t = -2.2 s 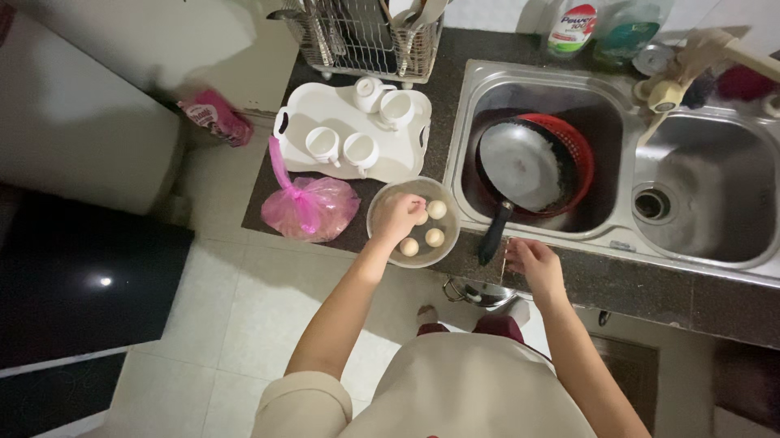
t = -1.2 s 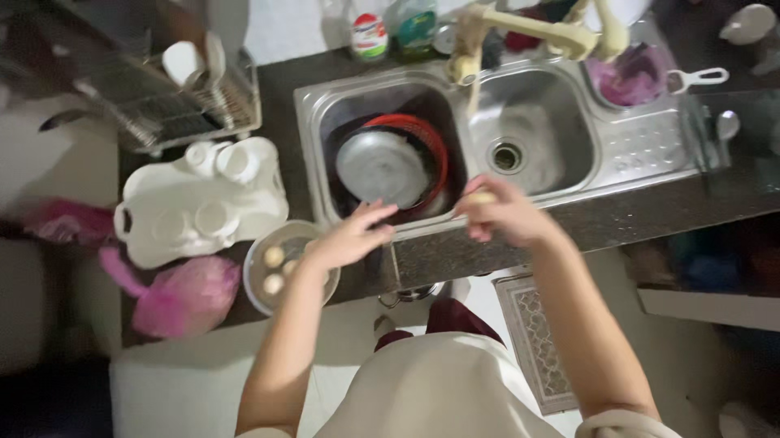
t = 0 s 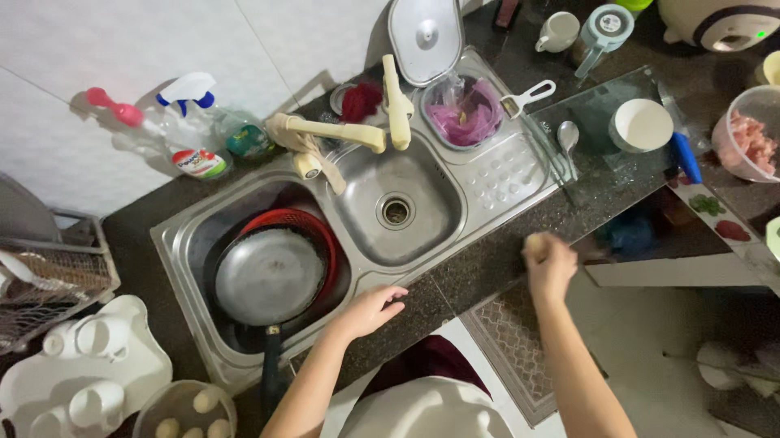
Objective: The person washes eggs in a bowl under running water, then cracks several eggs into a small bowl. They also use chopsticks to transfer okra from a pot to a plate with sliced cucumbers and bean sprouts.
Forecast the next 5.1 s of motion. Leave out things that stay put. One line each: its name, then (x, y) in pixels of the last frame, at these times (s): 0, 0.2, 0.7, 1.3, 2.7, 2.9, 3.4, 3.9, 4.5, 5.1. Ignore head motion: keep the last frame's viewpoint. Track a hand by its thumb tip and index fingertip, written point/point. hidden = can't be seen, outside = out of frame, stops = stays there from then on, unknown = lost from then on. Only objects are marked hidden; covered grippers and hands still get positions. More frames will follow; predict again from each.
tan egg: (535, 246) (527, 240) (498, 265) (582, 218) (675, 196) (675, 188) (659, 165) (657, 159) (653, 158) (630, 148)
left hand: (402, 306)/(403, 290) (400, 311)/(404, 297) (491, 269)/(505, 248) (524, 248)/(526, 225) (680, 206)/(696, 178) (677, 201)/(696, 170) (666, 178)/(671, 144) (667, 172)/(676, 136) (663, 171)/(669, 135) (622, 157)/(624, 133)
right hand: (525, 250)/(542, 235) (521, 241)/(535, 232) (518, 256)/(497, 248) (574, 232)/(597, 210) (653, 215)/(661, 181) (653, 208)/(664, 172) (648, 184)/(668, 150) (646, 179)/(661, 146) (643, 178)/(657, 144) (607, 233)/(597, 214)

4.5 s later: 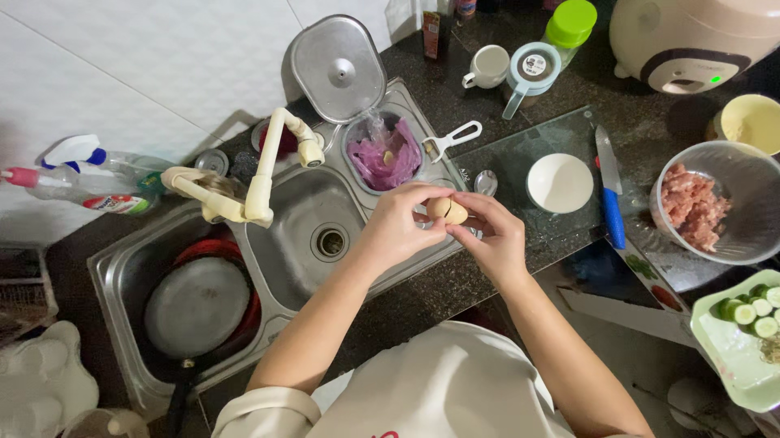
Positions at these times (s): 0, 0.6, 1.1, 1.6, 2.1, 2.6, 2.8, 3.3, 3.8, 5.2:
tan egg: (447, 212) (448, 197) (521, 230) outside outside outside outside outside outside outside
left hand: (449, 226)/(452, 190) (439, 206)/(444, 182) (515, 228)/(519, 214) outside outside outside outside outside outside outside
right hand: (448, 229)/(456, 196) (464, 276)/(462, 255) (502, 311)/(506, 292) outside outside outside outside outside outside outside

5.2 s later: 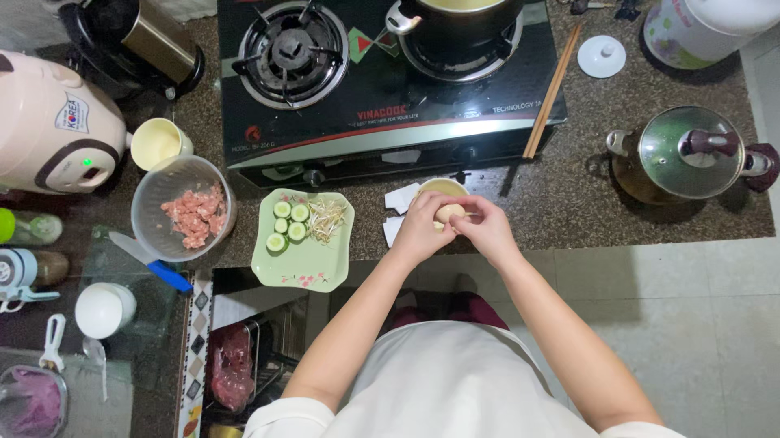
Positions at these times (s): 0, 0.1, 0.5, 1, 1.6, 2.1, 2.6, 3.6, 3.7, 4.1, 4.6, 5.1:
tan egg: (448, 214) (449, 214) (449, 210) (449, 212) (455, 210) (455, 210) (443, 205) (148, 429) outside outside stops
left hand: (454, 228)/(453, 202) (455, 226)/(454, 201) (446, 220)/(449, 196) (437, 218)/(449, 195) (440, 220)/(455, 193) (435, 220)/(443, 200) (432, 222)/(431, 199) outside outside outside outside outside
right hand: (453, 218)/(455, 202) (454, 218)/(455, 202) (458, 216)/(457, 199) (467, 219)/(462, 200) (474, 215)/(474, 191) (473, 219)/(474, 199) (463, 213)/(467, 195) (139, 434)/(142, 422) outside outside outside outside

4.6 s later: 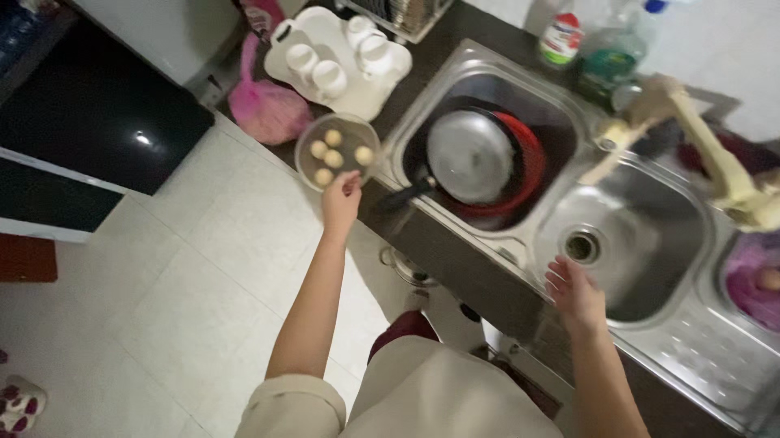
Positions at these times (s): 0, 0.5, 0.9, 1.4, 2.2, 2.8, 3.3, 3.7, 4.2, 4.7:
off-white egg: (363, 155) (371, 155) (409, 206) (661, 288) outside outside outside outside outside outside
left hand: (357, 185)/(357, 173) (374, 166)/(374, 142) (415, 221)/(412, 189) (476, 292)/(491, 227) (696, 388)/(701, 374) outside outside outside outside outside
right hand: (569, 261)/(557, 258) (550, 267)/(539, 264) (493, 264)/(492, 249) (665, 297)/(625, 263) outside outside outside outside outside outside

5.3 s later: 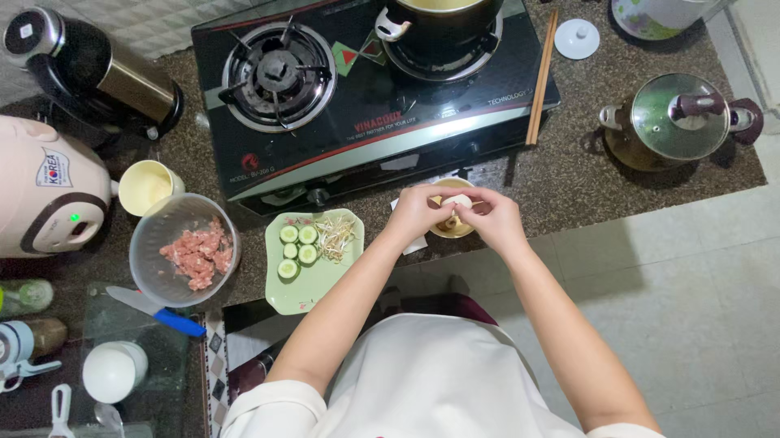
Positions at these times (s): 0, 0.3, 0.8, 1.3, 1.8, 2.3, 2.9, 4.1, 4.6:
off-white egg: (457, 203) (458, 201) (458, 201) (459, 198) (459, 195) (460, 192) (374, 208) (95, 428) outside
left hand: (454, 207)/(459, 190) (454, 207)/(459, 189) (455, 207)/(460, 189) (454, 202)/(459, 186) (456, 200)/(458, 183) (453, 193)/(458, 180) (362, 208)/(364, 201) outside outside
right hand: (457, 208)/(460, 192) (459, 208)/(460, 193) (461, 207)/(460, 191) (463, 203)/(460, 186) (463, 200)/(460, 183) (465, 197)/(461, 181) (373, 207)/(370, 194) (87, 430)/(95, 413) outside

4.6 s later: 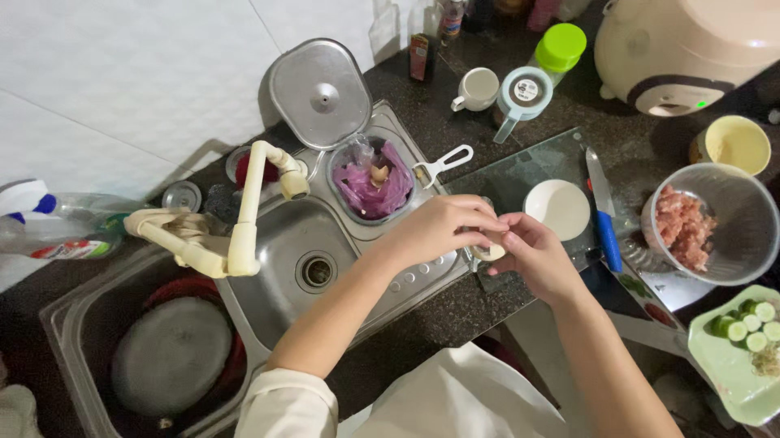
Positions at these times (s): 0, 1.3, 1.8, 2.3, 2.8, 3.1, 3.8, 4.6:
left hand: (484, 246)/(503, 229) (490, 238)/(489, 232) (404, 190)/(404, 176) (491, 251)/(501, 236) (489, 247)/(491, 241) (488, 243)/(493, 238) (491, 233)/(490, 227) (409, 186)/(406, 180)
right hand: (506, 232)/(493, 224) (499, 235)/(483, 226) (506, 240)/(492, 226) (506, 241)/(490, 228) (506, 240)/(490, 228) (509, 240)/(493, 228) (505, 243)/(494, 222) (510, 257)/(511, 232)

